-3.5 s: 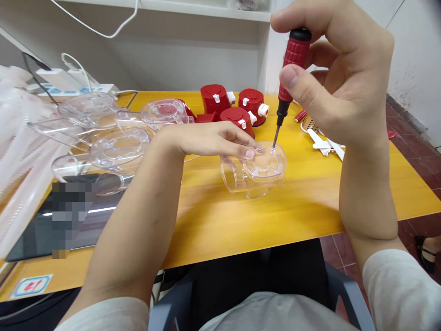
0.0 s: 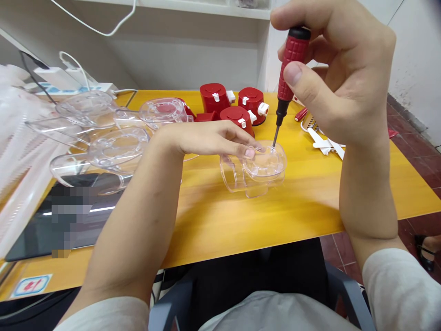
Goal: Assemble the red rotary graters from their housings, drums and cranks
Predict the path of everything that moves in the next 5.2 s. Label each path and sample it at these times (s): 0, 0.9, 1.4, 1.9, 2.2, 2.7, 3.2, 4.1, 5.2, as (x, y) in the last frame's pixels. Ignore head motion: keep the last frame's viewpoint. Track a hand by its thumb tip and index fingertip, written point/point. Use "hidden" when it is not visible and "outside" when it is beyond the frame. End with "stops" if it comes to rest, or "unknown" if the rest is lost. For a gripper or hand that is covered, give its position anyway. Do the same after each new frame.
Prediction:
right hand: (287, 77)/(266, 41) (285, 80)/(267, 37) (287, 80)/(266, 36) (284, 88)/(264, 35) (288, 87)/(264, 39) (288, 79)/(270, 41) (292, 89)/(267, 29) (279, 98)/(273, 40) (272, 95)/(283, 51)

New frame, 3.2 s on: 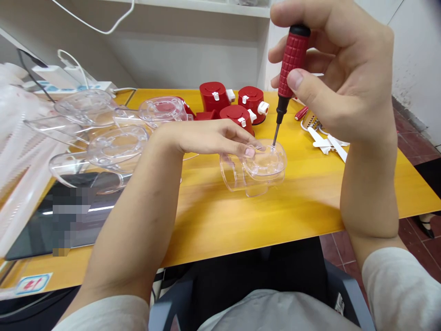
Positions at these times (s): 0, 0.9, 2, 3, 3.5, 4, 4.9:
red-handled screwdriver: (287, 79) (288, 79) (290, 78) (298, 75) (318, 57) (318, 57) (308, 49)
left hand: (253, 155)/(257, 150) (258, 158)/(260, 159) (257, 157)/(259, 153) (225, 151)/(230, 147) unknown
right hand: (292, 87)/(267, 25) (279, 97)/(273, 37) (272, 93)/(283, 48) (277, 81)/(293, 45) (297, 61)/(309, 13) (305, 56)/(312, 4) (308, 16)/outside

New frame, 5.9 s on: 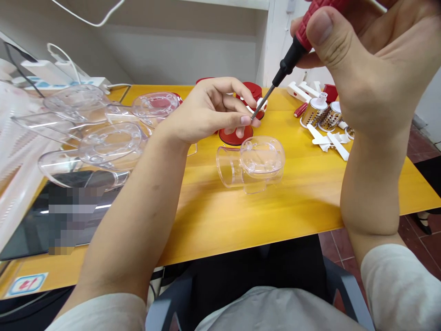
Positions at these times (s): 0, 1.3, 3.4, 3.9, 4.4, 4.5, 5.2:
red-handled screwdriver: (304, 40) (266, 66) (258, 76) (255, 77) hidden hidden (248, 77)
small metal screw: (252, 118) (250, 166) stops
left hand: (260, 123)/(250, 108) (250, 146)/(253, 143) unknown
right hand: (306, 3)/outside (254, 72)/outside unknown

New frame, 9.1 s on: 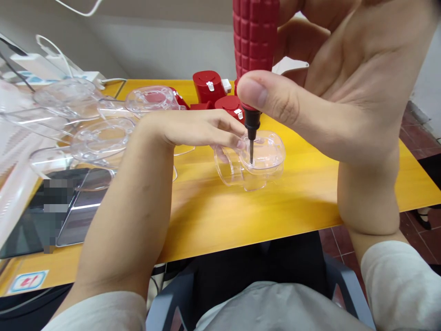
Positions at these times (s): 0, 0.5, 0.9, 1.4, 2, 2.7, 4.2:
left hand: (253, 154)/(255, 154) (247, 151)/(251, 152) (246, 152)/(255, 150) (246, 151)/(256, 148) (243, 150)/(254, 149) (249, 154)/(255, 151) (244, 151)/(255, 148)

